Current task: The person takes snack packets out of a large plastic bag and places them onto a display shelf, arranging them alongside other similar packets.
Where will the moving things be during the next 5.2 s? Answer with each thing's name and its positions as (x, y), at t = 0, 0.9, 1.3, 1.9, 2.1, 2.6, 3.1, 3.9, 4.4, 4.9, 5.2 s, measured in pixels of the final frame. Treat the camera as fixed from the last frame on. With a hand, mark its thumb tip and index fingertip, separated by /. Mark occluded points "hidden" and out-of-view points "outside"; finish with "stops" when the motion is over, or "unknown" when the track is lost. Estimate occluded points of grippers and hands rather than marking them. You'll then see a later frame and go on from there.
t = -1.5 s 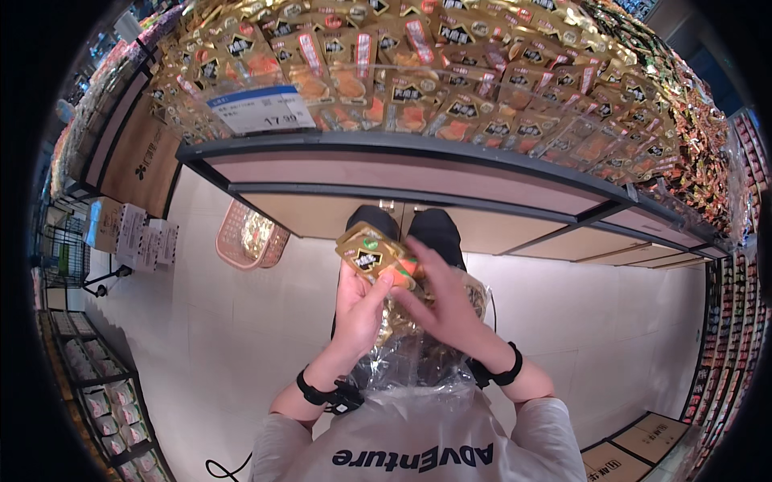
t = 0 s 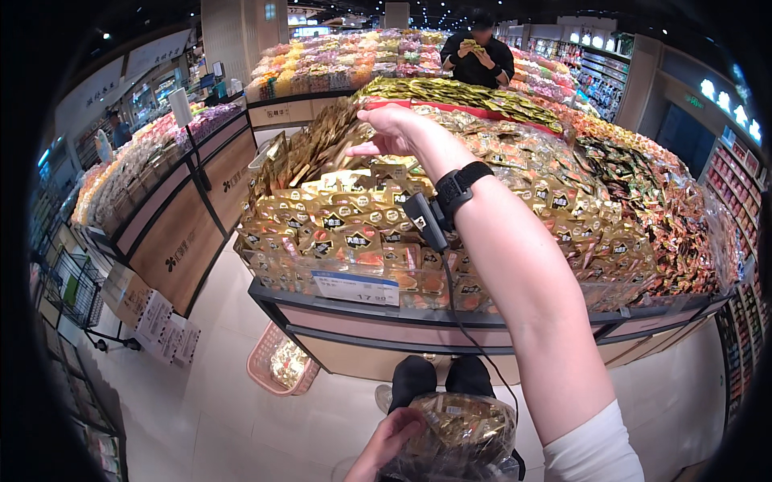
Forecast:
large clear plastic bag of snack packets: (456, 439) (459, 443) (462, 448) (465, 444) (461, 447) (465, 441) (473, 443) (480, 372) outside outside (382, 38)
left hand: (418, 424)/(421, 414) (427, 467)/(424, 434) outside/(444, 468) (412, 476)/(418, 472) (414, 480)/(421, 475) (413, 480)/(414, 464) (414, 457)/(414, 456) (408, 422)/(390, 417) (235, 15)/(249, 51) outside (318, 22)/(314, 41)
right hand: (361, 108)/(368, 117) (495, 467)/(482, 453) (508, 479)/(489, 463) (443, 464)/(427, 451) (431, 447)/(416, 417) (438, 458)/(425, 434) (509, 476)/(508, 470) (594, 410)/(580, 400) outside/(567, 10) outside outside/(431, 12)

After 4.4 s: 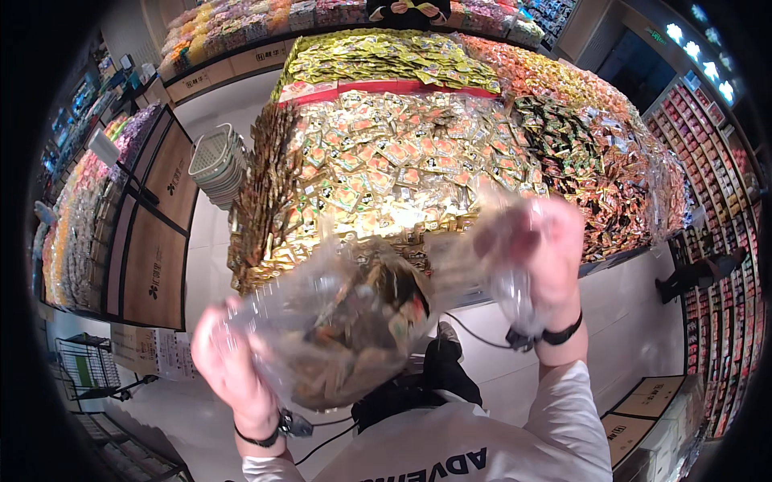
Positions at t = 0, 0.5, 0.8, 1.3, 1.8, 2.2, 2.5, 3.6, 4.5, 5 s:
large clear plastic bag of snack packets: (350, 325) (283, 161) (304, 157) (295, 157) (298, 226) (303, 232) (300, 232) (304, 241) (309, 226) (309, 226)
stack of gold snack packets: hidden hidden hidden hidden hidden hidden hidden hidden (360, 153) (372, 261)
left hand: (223, 328)/(244, 321) (175, 83)/(188, 110) (226, 120)/(231, 143) (209, 122)/(217, 140) (231, 222)/(227, 229) (244, 222)/(231, 217) (239, 231)/(228, 225) (248, 254)/(234, 250) (376, 241)/(333, 184) (411, 298)/(410, 247)
right hand: (507, 229)/(498, 249) outside (347, 61)/(353, 79) (352, 74)/(359, 92) (367, 180)/(361, 180) (347, 214)/(328, 202) (353, 213)/(333, 199) (359, 217)/(352, 214) (412, 156)/(403, 144) (418, 281)/(408, 253)

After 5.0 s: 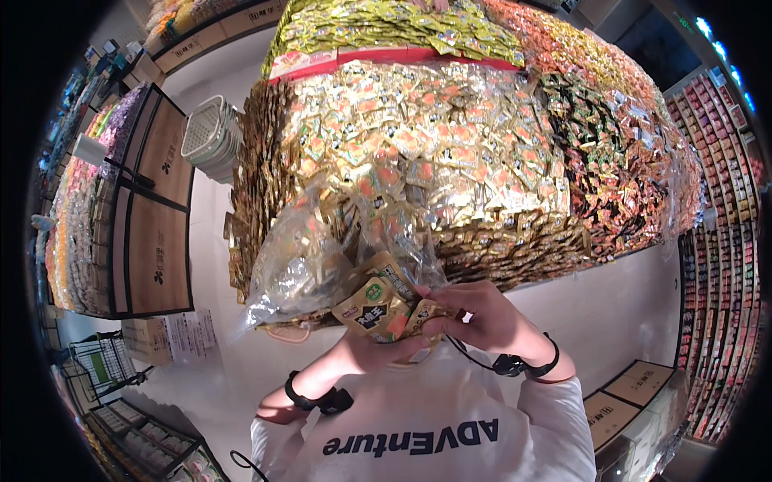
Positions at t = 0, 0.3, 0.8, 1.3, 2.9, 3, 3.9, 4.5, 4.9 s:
stack of gold snack packets: (384, 307) (390, 326) (375, 358) (354, 368) (349, 323) (355, 322) (409, 332) (437, 322) (446, 299)
pair of gold snack packets: hidden hidden hidden hidden (406, 344) (410, 342) (471, 185) (461, 195) (461, 195)
left hand: (422, 345)/(423, 289) (409, 368)/(421, 327) (377, 388)/(389, 353) (346, 397)/(377, 368) (358, 342)/(369, 328) (373, 344)/(377, 326) (441, 332)/(431, 311) (456, 323)/(448, 298) (467, 307)/(462, 285)
right hand: (430, 331)/(421, 299) (421, 337)/(424, 291) (377, 361)/(371, 319) (360, 394)/(352, 337) (410, 355)/(424, 317) (412, 356)/(419, 320) (483, 198)/(477, 175) (473, 188)/(471, 176) (476, 310)/(468, 282)

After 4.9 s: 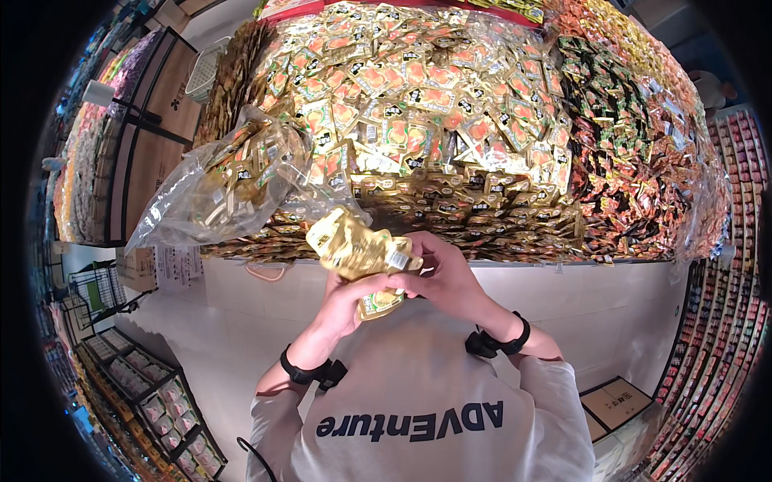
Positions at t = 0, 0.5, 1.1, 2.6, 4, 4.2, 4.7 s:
stack of gold snack packets: (362, 259) (337, 246) (327, 246) (316, 261) (371, 251) (373, 255) (342, 245)
left hand: (382, 275)/(388, 248) (374, 259)/(368, 229) (379, 264)/(369, 234) (331, 257)/(319, 239) (381, 269)/(383, 251) (378, 266)/(384, 253) (329, 240)/(370, 236)
right hand: (394, 281)/(396, 245) (416, 273)/(413, 251) (410, 265)/(418, 214) (338, 171)/(349, 160) (397, 246)/(383, 209) (403, 246)/(386, 209) (439, 233)/(446, 220)

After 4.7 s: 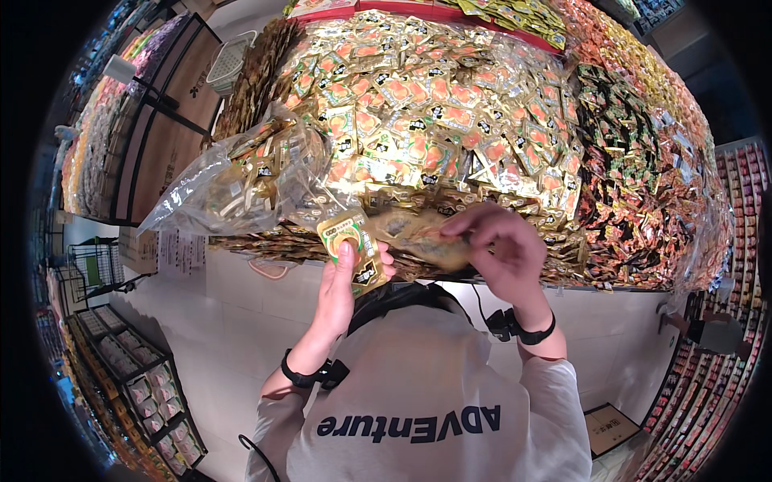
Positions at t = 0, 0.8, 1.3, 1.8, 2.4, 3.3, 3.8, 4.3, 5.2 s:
large clear plastic bag of snack packets: (247, 178) (247, 178) (247, 178) (247, 178) (238, 188) (233, 193) (224, 195) (230, 188) (250, 182)
stack of gold snack packets: (355, 251) (370, 262) (358, 115) hidden hidden hidden hidden hidden hidden
left hand: (344, 244)/(382, 244) (384, 270)/(383, 238) (353, 293)/(370, 268) (282, 314)/(290, 289) (236, 268)/(236, 249) (234, 256)/(234, 234) (234, 260)/(235, 242) (233, 265)/(236, 250) (254, 263)/(260, 244)
right hand: (454, 247)/(462, 236) (397, 280)/(395, 241) (370, 119)/(385, 124) (308, 86)/(320, 96) (298, 186)/(279, 171) (259, 235)/(243, 210) (244, 229)/(218, 198) (240, 209)/(231, 183) (264, 175)/(267, 144)

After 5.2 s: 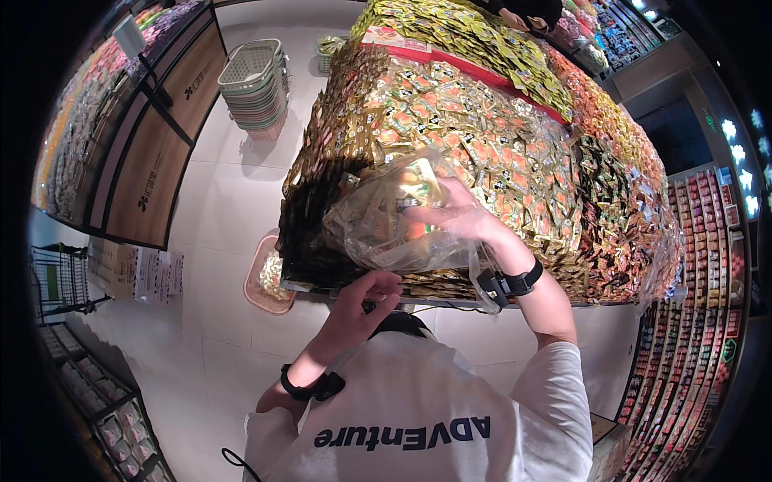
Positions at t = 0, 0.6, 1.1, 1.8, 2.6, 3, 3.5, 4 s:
stack of gold snack packets: (419, 199) (514, 214) (471, 336) (516, 339) (499, 292) (484, 287) (486, 296) (520, 270)
pair of gold snack packets: hidden hidden hidden hidden (528, 305) (558, 250) hidden hidden
left hand: (395, 300)/(397, 281) (411, 347)/(423, 322) (458, 356)/(465, 316) (498, 365)/(516, 329) (516, 305)/(507, 285) (493, 292)/(482, 276) (494, 300)/(484, 282) (522, 282)/(515, 265)
right hand: (411, 213)/(409, 182) (531, 212)/(526, 195) (482, 352)/(461, 324) (518, 348)/(524, 303) (535, 307)/(530, 292) (561, 246)/(560, 237) (556, 176)/(546, 173) (537, 280)/(541, 270)

